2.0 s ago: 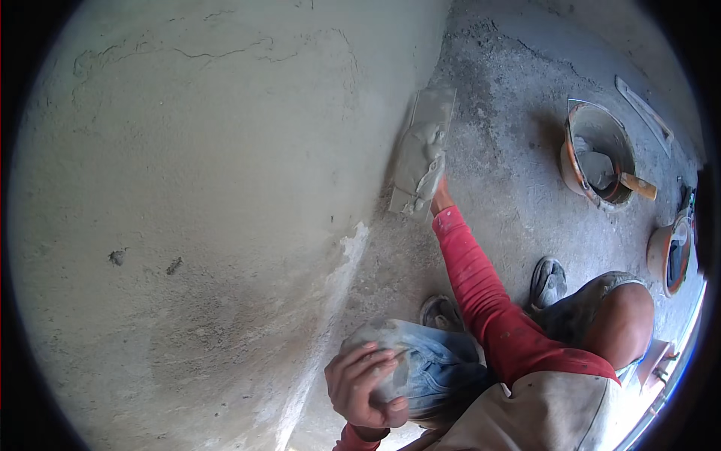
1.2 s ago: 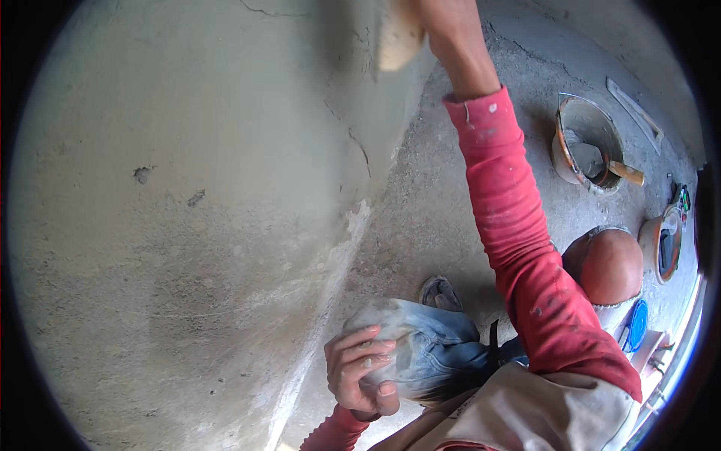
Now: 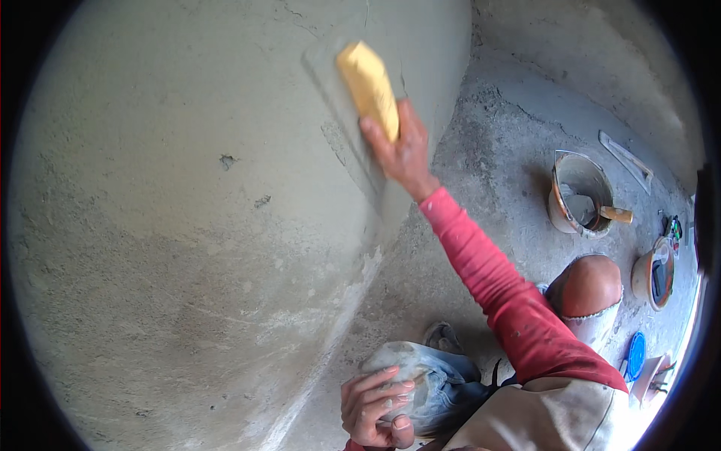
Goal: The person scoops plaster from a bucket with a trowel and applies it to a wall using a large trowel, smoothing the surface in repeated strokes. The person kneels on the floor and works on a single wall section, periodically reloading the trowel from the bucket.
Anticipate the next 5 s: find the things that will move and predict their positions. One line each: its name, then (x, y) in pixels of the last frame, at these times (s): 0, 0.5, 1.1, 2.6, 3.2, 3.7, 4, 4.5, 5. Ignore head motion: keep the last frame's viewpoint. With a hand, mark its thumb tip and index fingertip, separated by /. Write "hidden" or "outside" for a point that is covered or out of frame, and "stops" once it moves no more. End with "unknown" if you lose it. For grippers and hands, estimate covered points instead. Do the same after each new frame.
large rectangular plastering trowel with wooden handle: (360, 107) (420, 142) (380, 55) (407, 136) (414, 121) (367, 177) (407, 210) (435, 132) (409, 200)
left hand: (404, 417)/(393, 394) (412, 401)/(396, 387) (410, 392)/(397, 379) (431, 376)/(413, 366) (425, 377)/(404, 371) (404, 361)/(391, 360) (413, 366)/(396, 366) (408, 366)/(395, 364) (410, 344)/(398, 345)
right hand: (359, 123)/(384, 117) (419, 126)/(427, 143) (402, 18)/(375, 52) (416, 124)/(401, 143) (430, 116)/(401, 116) (380, 185)/(384, 189) (414, 197)/(406, 208) (440, 120)/(427, 131) (410, 189)/(403, 200)

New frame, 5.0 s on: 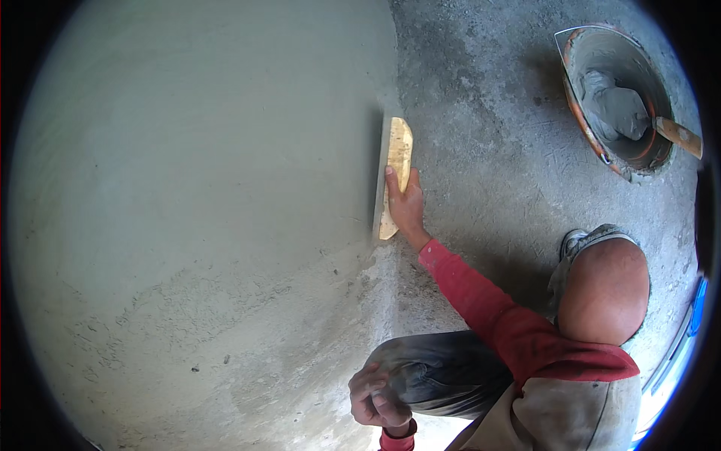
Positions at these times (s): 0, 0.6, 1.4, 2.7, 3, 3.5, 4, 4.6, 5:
large rectangular plastering trowel with wooden handle: (392, 177) (202, 205) (330, 144) (53, 206) (52, 248) (101, 145) (391, 153) (126, 276) (190, 276)
left hand: (374, 395)/(378, 384) (377, 388)/(383, 376) (384, 408)/(389, 392) (403, 398)/(398, 383) (407, 398)/(400, 389) (410, 408)/(401, 395) (410, 417)/(400, 403) stops
right hand: (383, 170)/(388, 176) (215, 206)/(242, 175) (328, 121)/(338, 134) (23, 195)/(51, 158) (55, 266)/(50, 213) (79, 150)/(91, 99) (382, 138)/(392, 144) (145, 282)/(142, 238) (221, 292)/(218, 266)

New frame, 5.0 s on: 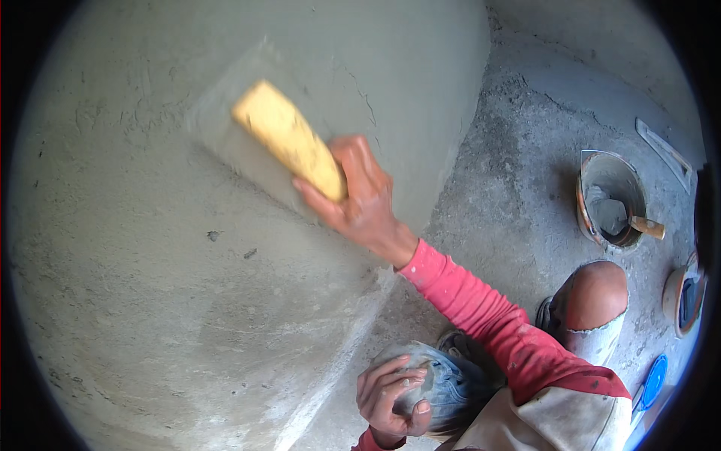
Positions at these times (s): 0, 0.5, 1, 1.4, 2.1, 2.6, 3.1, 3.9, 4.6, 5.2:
large rectangular plastering trowel with wooden handle: (287, 144) (420, 220) outside (153, 81) (402, 42) (543, 66) (535, 187) (603, 209) (569, 230) (574, 186)
small scooping trowel with wooden handle: (630, 222) (630, 222) (630, 222) (630, 222) (630, 222) (630, 222) (626, 217) (637, 256) (616, 286) (660, 237)
left hand: (426, 392)/(414, 379) (424, 404)/(404, 387) (424, 387)/(414, 369) (432, 376)/(423, 360) (429, 362)/(420, 344) (493, 164)/(511, 181) (535, 174)/(538, 157) (590, 183)/(601, 173) (558, 225)/(573, 225) (554, 171)/(570, 167)
right hand: (302, 179)/(327, 153) (423, 206)/(427, 217) outside (174, 92)/(200, 48) (398, 27)/(426, 37) (546, 59)/(524, 67) (631, 206)/(635, 201) (645, 274)/(646, 249) (635, 287)/(628, 290) (676, 257)/(671, 250)

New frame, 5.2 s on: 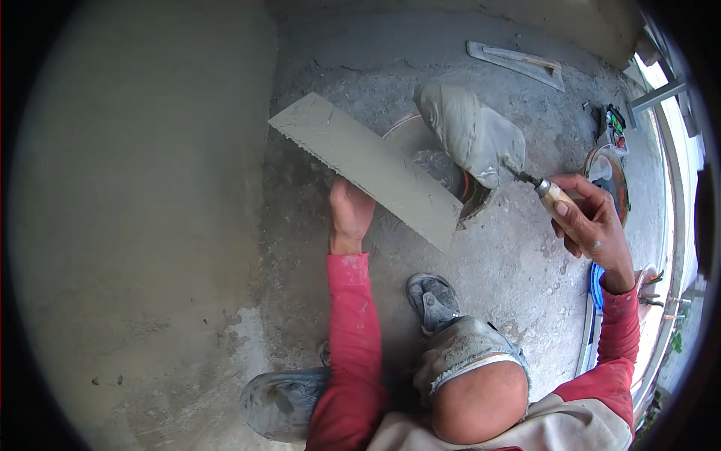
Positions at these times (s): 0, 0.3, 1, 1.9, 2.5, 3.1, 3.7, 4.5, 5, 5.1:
large rectangular plastering trowel with wooden handle: (370, 169) (410, 139) (314, 160) (353, 139) (367, 205) (292, 193) (214, 182) (234, 187) (272, 172) (256, 174)
small scooping trowel with wooden handle: (520, 175) (532, 176) (480, 188) (478, 181) stops
left hand: (335, 167)/(358, 150) (393, 155)/(389, 126) (276, 181)/(286, 152) (307, 141)/(332, 119) (323, 184)/(352, 180) (296, 403)/(303, 392) outside/(233, 436) outside/(239, 443) stops
right hand: (553, 202)/(542, 190) (557, 231)/(560, 189) (534, 177)/(529, 179) (621, 203)/(616, 206) (381, 219)/(332, 216) (295, 193)/(289, 192) (208, 173)/(225, 174) (236, 175)/(244, 178) (271, 160)/(278, 166) (251, 161)/(267, 165)

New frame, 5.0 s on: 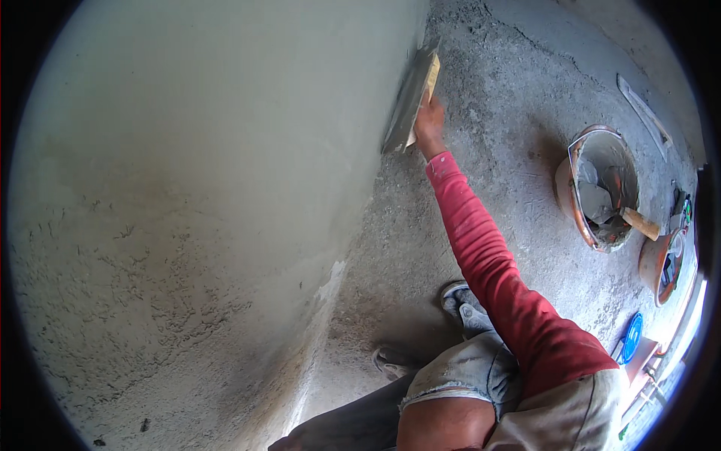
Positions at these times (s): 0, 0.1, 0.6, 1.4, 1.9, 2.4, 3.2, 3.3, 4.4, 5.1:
large rectangular plastering trowel with wooden handle: (412, 99) (401, 93) (418, 106) (435, 64) (423, 23) (417, 59) (417, 35) (417, 7) (450, 69) (385, 69)
left hand: outside/(290, 443) outside/(290, 442) outside/(292, 435) (294, 450)/(292, 432) unknown
right hand: (422, 85)/(418, 95) (406, 75)/(414, 88) (424, 90)/(422, 102) (449, 52)/(436, 57) outside/(434, 13) (428, 38)/(425, 55) (423, 17)/(426, 33) outside/(433, 8) (466, 55)/(445, 59) (417, 43)/(393, 55)

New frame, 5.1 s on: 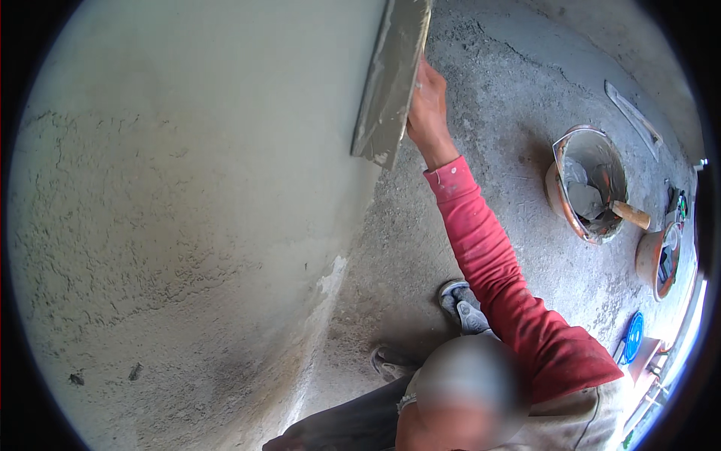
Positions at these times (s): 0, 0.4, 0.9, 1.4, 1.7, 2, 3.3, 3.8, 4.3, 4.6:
large rectangular plastering trowel with wooden handle: (391, 77) (418, 162) (385, 147) (388, 172) (373, 147) (431, 133) (405, 78) (403, 155) (364, 157) (403, 165)
left hand: outside/(295, 445) outside outside outside outside outside outside outside outside outside
right hand: (418, 54)/(398, 65) (431, 146)/(410, 150) (400, 133)/(382, 136) (397, 157)/(389, 165) (391, 117)/(367, 123) (445, 117)/(427, 118) (419, 62)/(405, 76) (417, 137)/(399, 142) (378, 132)/(360, 138) (413, 149)/(400, 154)

